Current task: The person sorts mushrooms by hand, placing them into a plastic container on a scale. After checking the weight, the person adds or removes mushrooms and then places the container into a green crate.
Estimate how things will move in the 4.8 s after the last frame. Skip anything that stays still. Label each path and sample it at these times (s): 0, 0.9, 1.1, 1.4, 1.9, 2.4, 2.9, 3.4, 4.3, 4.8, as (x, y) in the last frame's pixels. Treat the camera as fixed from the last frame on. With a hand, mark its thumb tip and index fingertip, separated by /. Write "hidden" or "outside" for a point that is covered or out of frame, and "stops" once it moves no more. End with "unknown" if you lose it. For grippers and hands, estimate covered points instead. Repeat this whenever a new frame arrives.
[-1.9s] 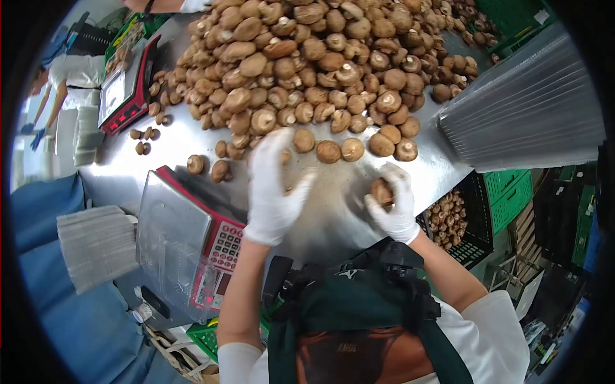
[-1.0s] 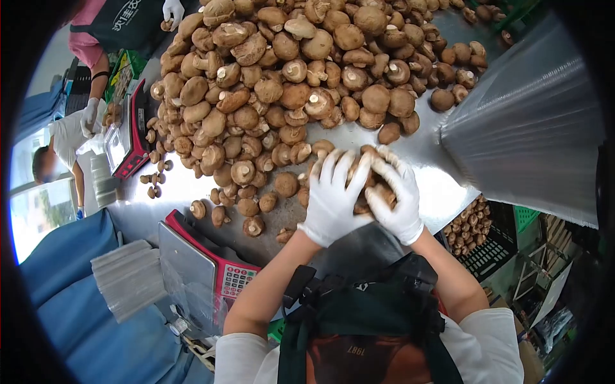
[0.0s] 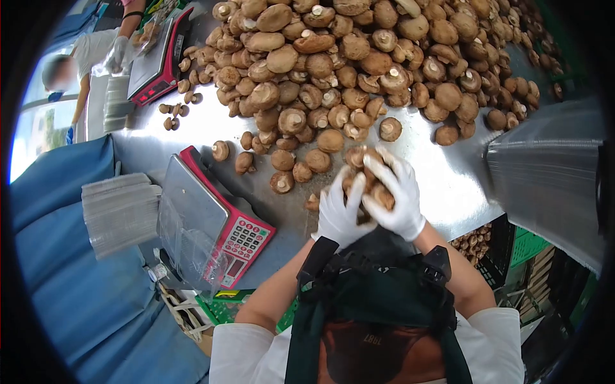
handful of brown mushrooms: (366, 185) (368, 189) (374, 191) (369, 193) (368, 191) (355, 205) (339, 219) (350, 196) (192, 251) (198, 224)
left hand: (375, 213)/(359, 174) (366, 221)/(360, 185) (367, 223)/(366, 175) (363, 217)/(361, 186) (362, 220)/(359, 188) (349, 232)/(337, 203) (343, 236)/(301, 215) (345, 227)/(318, 193) (202, 280)/(153, 274) (171, 273)/(136, 259)
right hand: (365, 199)/(369, 160) (364, 200)/(368, 161) (369, 202)/(374, 168) (363, 211)/(368, 179) (361, 205)/(370, 170) (344, 220)/(346, 187) (335, 226)/(331, 194) (340, 203)/(345, 169) (165, 283)/(146, 261) (158, 242)/(144, 229)

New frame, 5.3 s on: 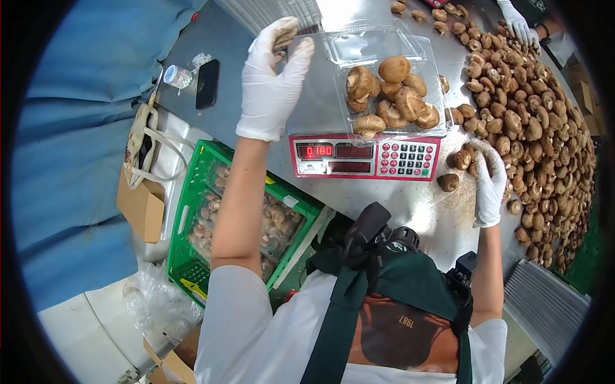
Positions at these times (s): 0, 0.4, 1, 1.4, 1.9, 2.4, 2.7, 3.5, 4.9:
handful of brown mushrooms: (390, 98) (390, 98) (390, 98) (365, 104) (386, 103) (383, 100) (391, 98) (397, 109) (401, 88)
clear plastic clamshell container: (386, 86) (397, 82) (398, 82) (394, 72) (407, 74) (406, 72) (409, 70) (419, 77) (390, 86)
left hand: (309, 45)/(293, 23) (385, 79)/(404, 50) (377, 93)/(385, 46) (371, 90)/(385, 47) (385, 101)/(400, 73) (361, 98)/(366, 57) (401, 111)/(401, 67) (403, 107)/(419, 86) (327, 29)/(319, 30)
right hand: (477, 154)/(474, 143) (442, 189)/(448, 172) (471, 137)/(476, 119) (388, 78)/(391, 61) (425, 100)/(428, 79) (422, 99)/(430, 76) (428, 100)/(432, 78) (422, 104)/(426, 86) (478, 130)/(476, 114)

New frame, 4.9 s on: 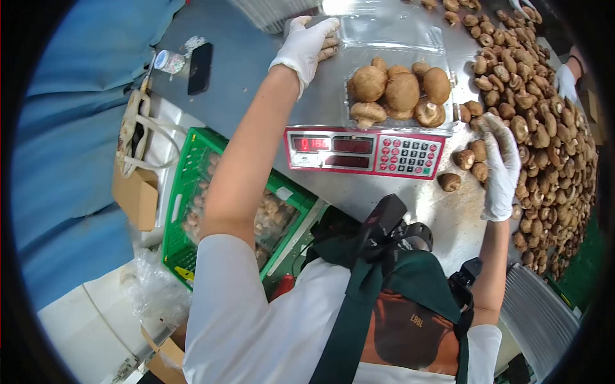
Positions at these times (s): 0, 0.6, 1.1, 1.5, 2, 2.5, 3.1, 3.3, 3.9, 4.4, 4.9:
handful of brown mushrooms: (397, 93) (397, 93) (397, 93) (397, 93) (397, 93) (397, 93) (386, 77) (337, 98) (252, 243) hidden hidden
clear plastic clamshell container: (395, 77) (418, 79) (418, 79) (418, 79) (418, 79) (418, 79) (388, 73) (336, 99) (250, 244) hidden hidden
clear plastic clamshell container: hidden hidden hidden hidden hidden hidden (598, 185) (516, 79) (378, 92) (403, 82) (429, 81)
left hand: (328, 13)/(319, 14) (351, 117)/(342, 82) (334, 86)/(313, 59) unknown
right hand: (488, 135)/(487, 117) (460, 141)/(457, 122) (451, 117)/(446, 93) unknown

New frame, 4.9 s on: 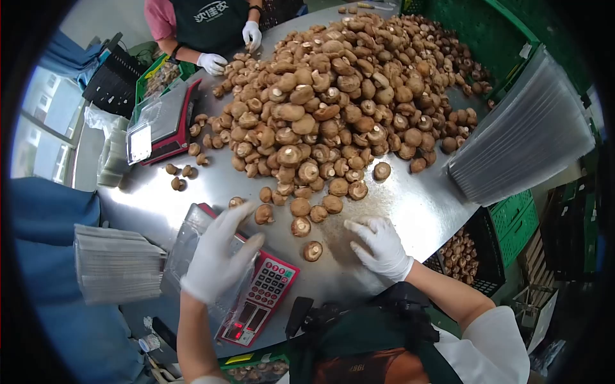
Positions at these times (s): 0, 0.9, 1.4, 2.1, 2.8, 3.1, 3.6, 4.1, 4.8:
large brown mushroom: hidden hidden hidden hidden hidden hidden hidden (325, 124) (383, 181)
small bunch of brown mushrooms: hidden hidden hidden hidden hidden hidden (400, 133) (382, 129) (423, 164)
cluster of brown mushrooms: hidden (309, 86) (341, 111) (370, 181) (360, 214) (361, 209) (361, 209) (361, 209) hidden
left hand: (253, 239)/(249, 206) (333, 114)/(304, 65) (365, 142)/(343, 104) (385, 204)/(386, 178) (372, 243)/(364, 229) (361, 212)/(363, 198) (347, 143)/(353, 135) (347, 143)/(349, 132) (364, 179)/(376, 171)
right hand: (355, 244)/(347, 222) (312, 78)/(313, 54) (342, 102)/(343, 77) (384, 166)/(386, 148) (377, 208)/(371, 191) (399, 211)/(400, 188) (390, 134)/(391, 118) (374, 135)/(374, 113) (430, 147)/(408, 143)

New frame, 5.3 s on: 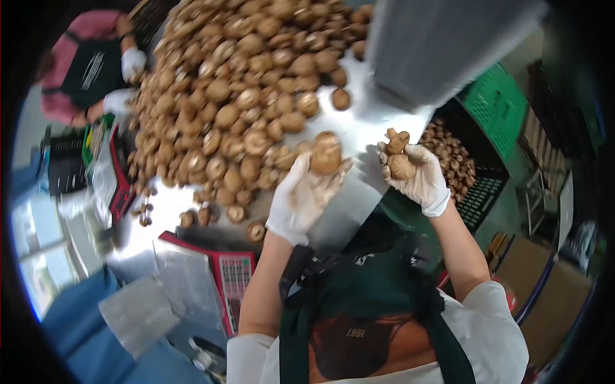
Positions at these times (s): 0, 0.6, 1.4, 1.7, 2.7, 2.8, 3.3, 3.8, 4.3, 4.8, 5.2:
orange utility knife: hidden hidden hidden hidden (480, 144) (474, 159) (429, 177) (407, 186) (402, 187) (438, 176) (465, 160)
large brown mushroom: (326, 156) (377, 170) (389, 146) (387, 141) (380, 127) (382, 127) (378, 154) (379, 150) (379, 154) (381, 155) (384, 138)
left hand: (302, 159)/(323, 146) (381, 180)/(383, 158) (388, 140)/(387, 121) (387, 140)/(387, 120) (388, 140)/(389, 120) (395, 140)/(394, 118) (387, 166)/(376, 136) (382, 161)/(377, 138) (384, 163)/(377, 139) (387, 167)/(382, 139) (391, 146)/(386, 124)
right hand: (411, 146)/(388, 133) (464, 126)/(453, 122) (479, 13)/(479, 10) (463, 10)/(461, 12) (482, 153)/(477, 154) (476, 165)/(469, 168) (423, 200)/(432, 194) (408, 215)/(419, 184) (402, 205)/(408, 177) (430, 191)/(446, 166) (460, 173)/(478, 155)

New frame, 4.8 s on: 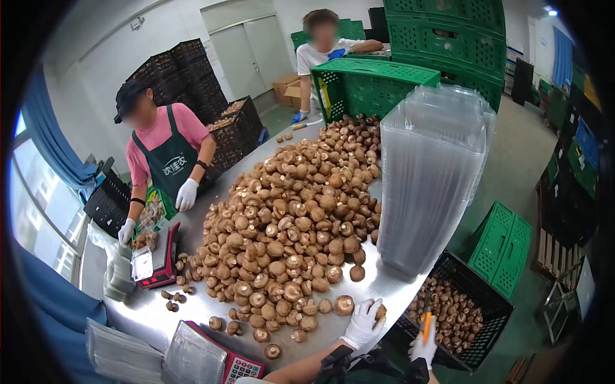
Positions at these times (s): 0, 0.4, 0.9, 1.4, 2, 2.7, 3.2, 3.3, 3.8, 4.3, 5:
orange utility knife: (427, 324) (452, 309) (485, 216) hidden hidden hidden hidden hidden hidden hidden hidden
large brown mushroom: (379, 311) (381, 299) (394, 291) (393, 285) (394, 284) (394, 283) (382, 294) (368, 296) (283, 315) (272, 332) (305, 355)
left hand: (383, 319)/(380, 300) (386, 304)/(384, 289) (394, 292)/(399, 278) (400, 295)/(403, 281) (402, 295)/(405, 280) (400, 296)/(402, 280) (386, 295)/(386, 282) (375, 298)/(372, 287) (262, 309)/(281, 301) (257, 328)/(270, 316) (310, 355)/(300, 347)
right hand: (420, 337)/(434, 316) (448, 320)/(463, 301) (483, 222)/(489, 212) (471, 179)/(470, 178) (469, 178)/(465, 179) (477, 221)/(483, 213) (454, 305)/(455, 295) (445, 308)/(445, 298) (382, 327)/(376, 321) (350, 343)/(341, 337) (331, 335)/(322, 331)

